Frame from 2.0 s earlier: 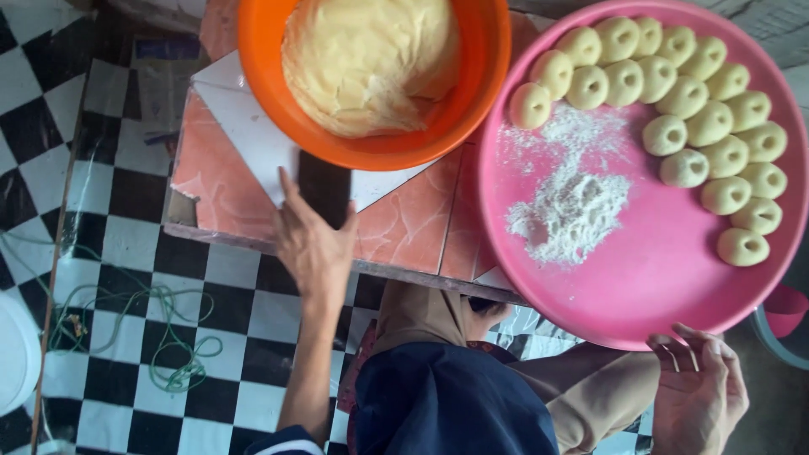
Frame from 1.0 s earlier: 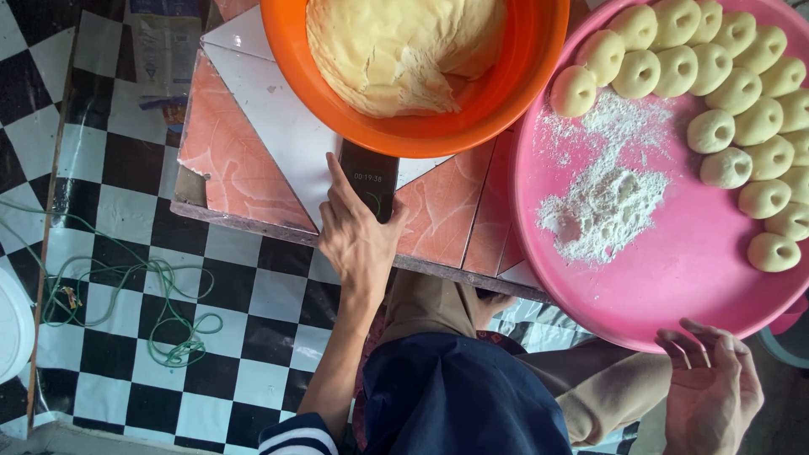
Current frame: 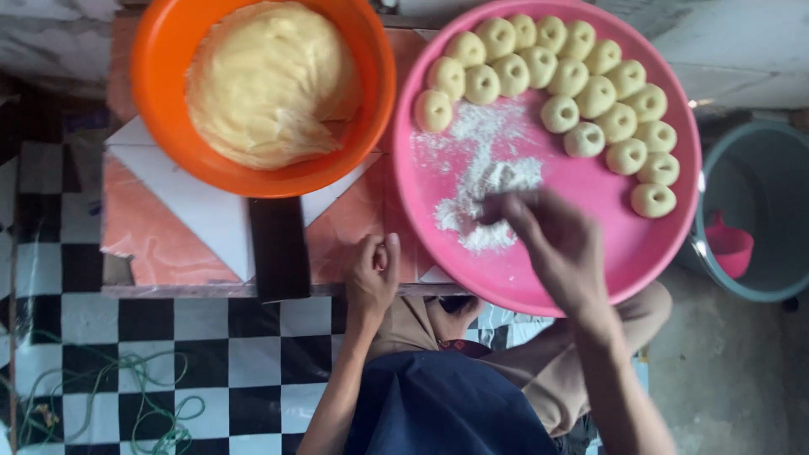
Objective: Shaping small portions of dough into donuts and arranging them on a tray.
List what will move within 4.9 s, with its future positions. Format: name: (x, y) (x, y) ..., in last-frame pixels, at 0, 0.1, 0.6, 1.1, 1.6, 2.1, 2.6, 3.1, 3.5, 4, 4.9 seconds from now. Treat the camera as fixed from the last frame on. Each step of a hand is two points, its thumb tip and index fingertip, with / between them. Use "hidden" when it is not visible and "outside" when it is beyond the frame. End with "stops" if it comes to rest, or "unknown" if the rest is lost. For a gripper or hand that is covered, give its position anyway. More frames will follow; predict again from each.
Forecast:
small portion of pale dough: hidden hidden hidden hidden hidden hidden (307, 88) (312, 101) (307, 101) (280, 70) outside
left hand: (394, 238)/(390, 257) (396, 238)/(389, 266) (394, 230)/(378, 254) (393, 235)/(381, 257) (354, 203)/(338, 198) (355, 171)/(337, 169) (351, 170)/(332, 166) (351, 167)/(332, 166) (353, 168)/(334, 166) (350, 167)/(332, 165) (344, 168)/(328, 164)
right hand: (489, 202)/(483, 201) (412, 126)/(410, 125) (304, 160)/(307, 113) (291, 124)/(296, 111) (300, 143)/(295, 86) (296, 151)/(287, 123) (298, 110)/(298, 98) (267, 122)/(333, 96) (301, 114)/(327, 115) (273, 82)/(271, 79) outside

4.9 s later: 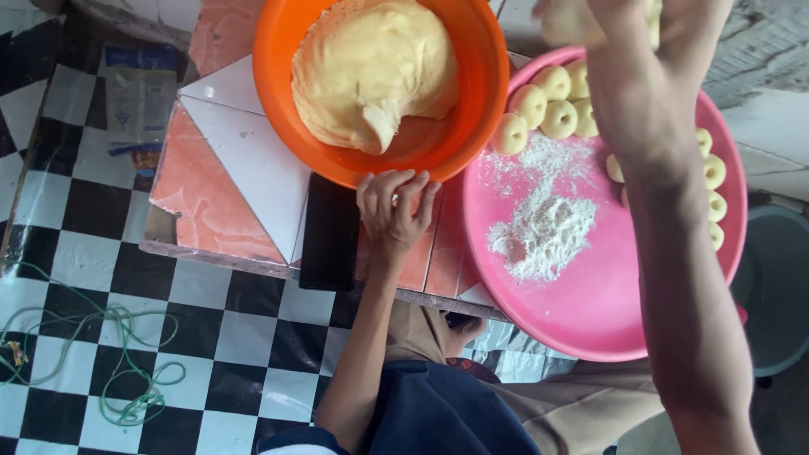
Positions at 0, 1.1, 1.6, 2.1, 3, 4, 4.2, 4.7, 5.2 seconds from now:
small portion of pale dough: (613, 18) (632, 337) (639, 345) (636, 360) (645, 356) (653, 350) (651, 351) (656, 358) (659, 354)
left hand: (434, 179)/(422, 172) (481, 236)/(462, 220) (656, 329)/(640, 302) (618, 323)/(637, 325) (651, 311)/(692, 299) (666, 363)/(680, 322) (649, 357)/(675, 331) (655, 360)/(679, 337) (663, 348)/(683, 327)
right hand: (616, 2)/(600, 4) (651, 334)/(640, 307) (673, 346)/(653, 322) (678, 370)/(697, 312) (636, 364)/(644, 341) (654, 361)/(649, 335) (644, 356)/(646, 335) (659, 356)/(650, 335) (643, 354)/(642, 326)

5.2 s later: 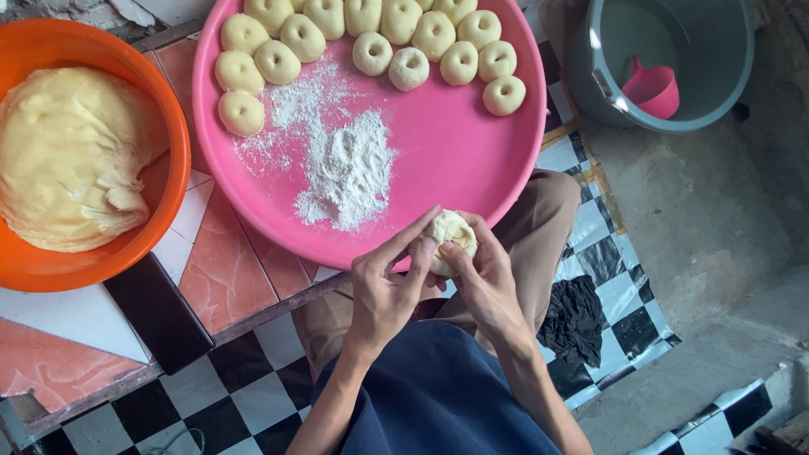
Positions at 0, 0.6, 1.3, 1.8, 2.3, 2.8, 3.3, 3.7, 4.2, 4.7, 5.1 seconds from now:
small portion of pale dough: (449, 240) (444, 248) (442, 241) (445, 239) (433, 237) (440, 246) (450, 247) (443, 240) (453, 241) (440, 232) (429, 238)
left hand: (429, 240)/(435, 206) (432, 249)/(437, 217) (445, 273)/(443, 225) (436, 265)/(441, 218) (429, 258)/(403, 197) (432, 263)/(430, 220) (419, 261)/(438, 213) (427, 254)/(427, 214) (437, 253)/(439, 224) (436, 251)/(428, 242) (433, 254)/(408, 209)
right hand: (445, 246)/(440, 217) (459, 238)/(442, 220) (454, 254)/(451, 204) (447, 252)/(451, 208) (444, 257)/(449, 210) (444, 252)/(444, 216) (452, 249)/(453, 220) (453, 258)/(444, 207) (451, 254)/(449, 216) (450, 245)/(464, 197) (457, 241)/(438, 240)

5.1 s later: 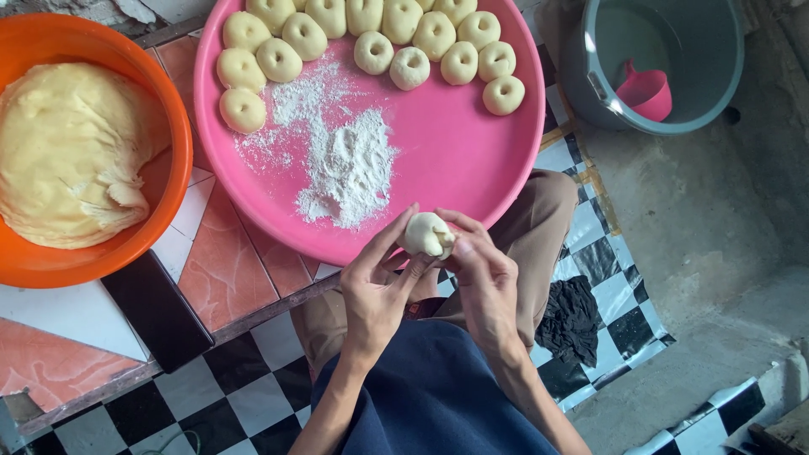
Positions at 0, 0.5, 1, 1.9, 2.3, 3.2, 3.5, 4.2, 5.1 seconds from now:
small portion of pale dough: (429, 235) (426, 237) (432, 244) (440, 239) (446, 243) (437, 242) (441, 236) (432, 253) (459, 218)
left hand: (432, 252)/(408, 206) (438, 253)/(411, 219) (443, 262)/(419, 231) (428, 259)/(422, 220) (441, 271)/(441, 231) (432, 256)/(426, 239) (422, 257)/(421, 224) (415, 255)/(404, 213) (414, 272)/(396, 223)
right hand: (456, 239)/(437, 237) (438, 254)/(443, 240) (445, 254)/(461, 230) (452, 245)/(463, 219) (456, 249)/(467, 231) (448, 239)/(446, 215) (469, 244)/(457, 204) (442, 273)/(458, 236) (460, 228)/(464, 201)

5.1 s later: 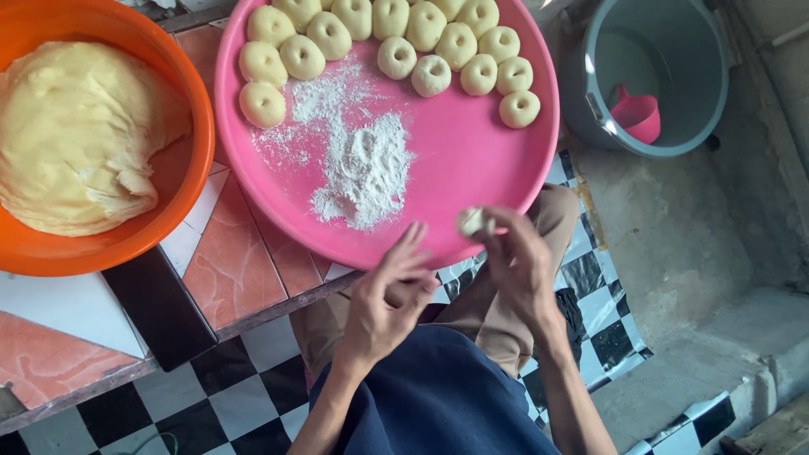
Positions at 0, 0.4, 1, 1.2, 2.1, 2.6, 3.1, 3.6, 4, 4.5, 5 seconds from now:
small portion of pale dough: (475, 224) (455, 192) (456, 170) (455, 188) (458, 156) (455, 191) (456, 176) (461, 156) (454, 196) (467, 148) (457, 193)
left hand: (433, 275)/(416, 225) (384, 237)/(376, 250) (371, 228)/(372, 260) (376, 226)/(375, 259) stops
right hand: (476, 234)/(482, 208) (443, 207)/(448, 179) (417, 182)/(461, 136) (415, 227)/(457, 174) (410, 165)/(461, 121) (398, 229)/(446, 176) (403, 202)/(448, 151) (411, 159)/(462, 111) (398, 239)/(446, 189) (417, 147)/(470, 107) (403, 227)/(449, 180)

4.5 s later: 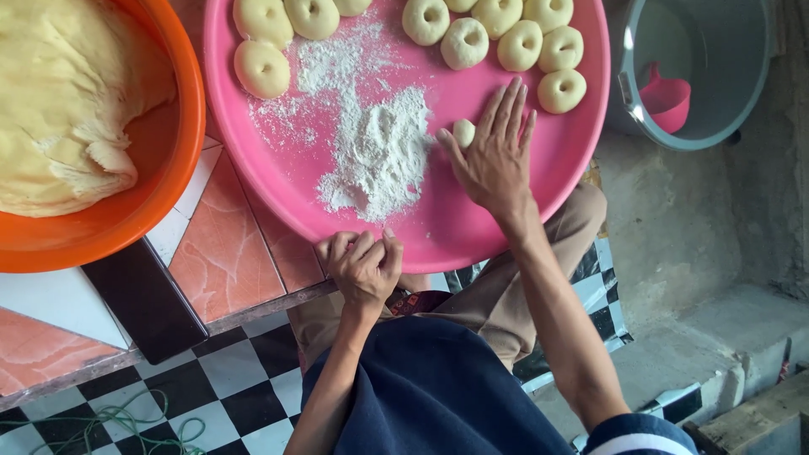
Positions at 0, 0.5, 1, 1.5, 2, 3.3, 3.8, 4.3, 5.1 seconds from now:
small portion of pale dough: (489, 143) (473, 193) (475, 179) (485, 159) (472, 187) (465, 199) (479, 166) (480, 179) (483, 174)
right hand: (433, 137)/(497, 94) (410, 226)/(464, 176) (407, 194)/(475, 148) (428, 148)/(485, 110) (411, 207)/(464, 162) (399, 235)/(455, 184) (419, 159)/(477, 113) (419, 189)/(473, 137) (427, 176)/(478, 122)

